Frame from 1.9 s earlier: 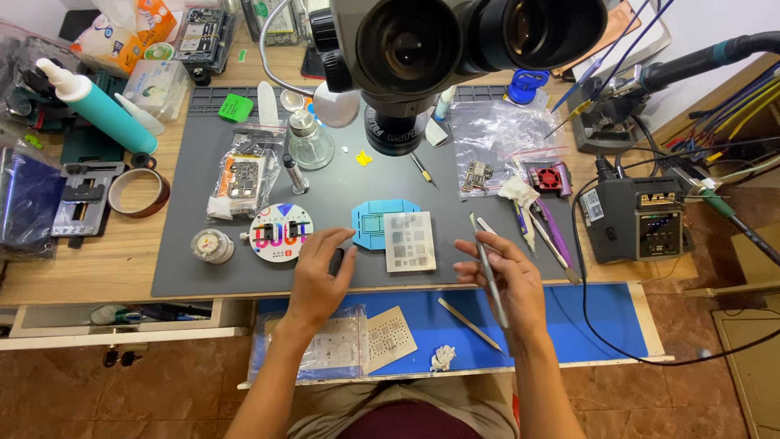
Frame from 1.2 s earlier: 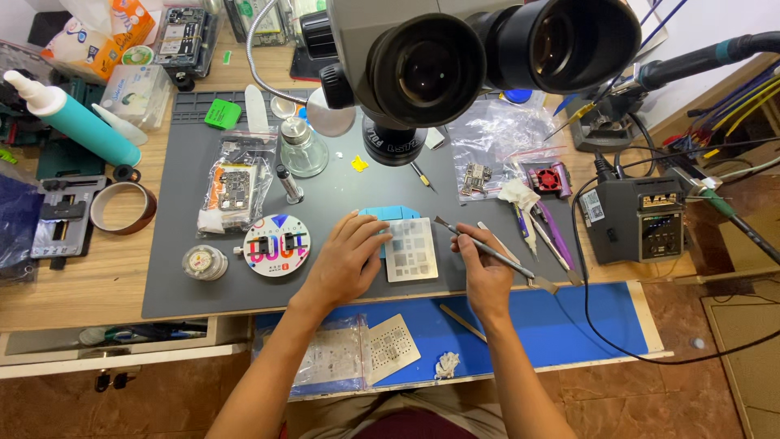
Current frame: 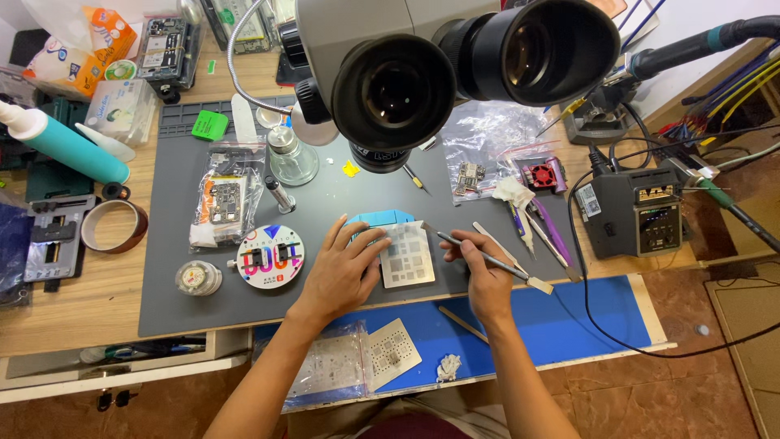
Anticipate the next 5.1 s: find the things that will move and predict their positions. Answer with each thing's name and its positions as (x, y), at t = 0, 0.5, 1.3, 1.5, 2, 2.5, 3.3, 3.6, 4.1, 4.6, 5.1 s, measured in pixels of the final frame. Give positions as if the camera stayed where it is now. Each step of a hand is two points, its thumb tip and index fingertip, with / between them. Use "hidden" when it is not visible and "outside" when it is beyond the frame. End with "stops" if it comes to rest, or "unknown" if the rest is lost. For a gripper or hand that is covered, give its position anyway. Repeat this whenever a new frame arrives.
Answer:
slim metal spatula tool: (490, 260) (475, 279) (426, 292) (423, 291) (420, 290) (416, 287) (420, 283) (422, 287) (422, 292) (451, 279) (433, 283)
right hand: (466, 241)/(453, 232) (449, 256)/(438, 244) (408, 267)/(403, 257) (405, 268)/(400, 259) (403, 268)/(398, 257) (403, 267)/(397, 255) (405, 268)/(401, 257) (405, 270)/(401, 257) (405, 272)/(402, 261) (431, 259)/(425, 251) (419, 266)/(417, 253)

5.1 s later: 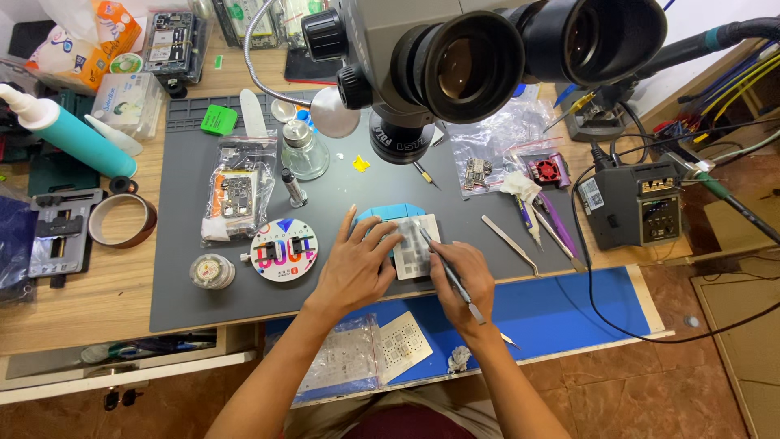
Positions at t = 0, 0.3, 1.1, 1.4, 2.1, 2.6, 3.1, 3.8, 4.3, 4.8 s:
slim metal spatula tool: (450, 272) (450, 270) (443, 266) (440, 264) (429, 279) (428, 282) (427, 283) (429, 285) (435, 285) (480, 255)
right hand: (436, 255)/(434, 243) (437, 256)/(436, 242) (427, 255)/(423, 243) (427, 253)/(423, 241) (415, 263)/(416, 253) (415, 262)/(415, 253) (414, 264)/(414, 256) (416, 265)/(416, 259) (421, 267)/(418, 260) (473, 246)/(458, 236)

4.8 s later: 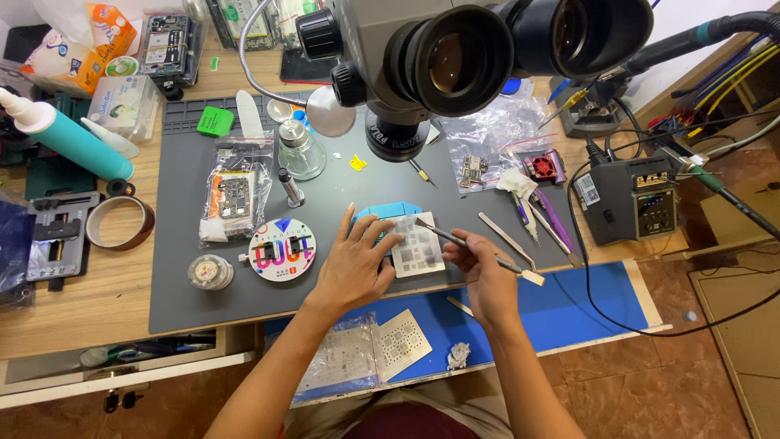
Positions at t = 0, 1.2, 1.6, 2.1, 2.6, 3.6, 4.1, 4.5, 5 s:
slim metal spatula tool: (478, 251) (466, 260) (441, 265) (431, 263) (428, 263) (430, 265) (435, 267) (438, 264) (432, 264)
right hand: (470, 243)/(455, 233) (438, 243)/(436, 233) (422, 242)/(422, 237) (411, 244)/(411, 240) (410, 249)/(409, 245) (415, 250)/(413, 251) (417, 253)/(414, 253) (418, 244)/(417, 244) (410, 246)/(409, 244)

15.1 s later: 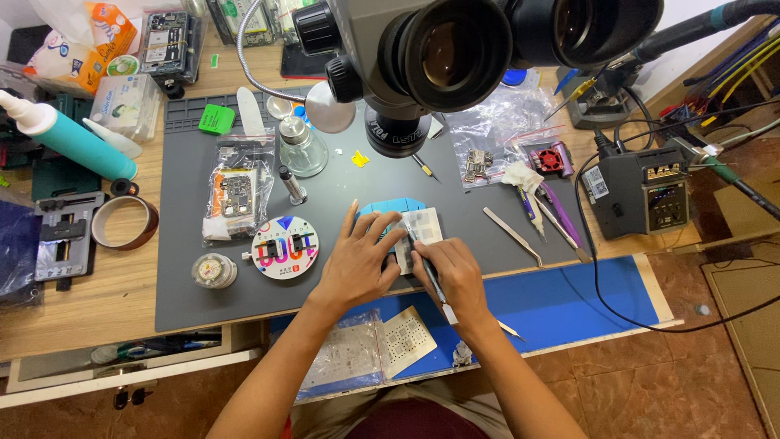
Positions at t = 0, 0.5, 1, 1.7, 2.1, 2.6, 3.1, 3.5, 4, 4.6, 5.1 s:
slim metal spatula tool: (433, 279) (436, 280) (434, 265) (436, 263) (433, 273) (430, 275) (436, 278) (437, 271) stops

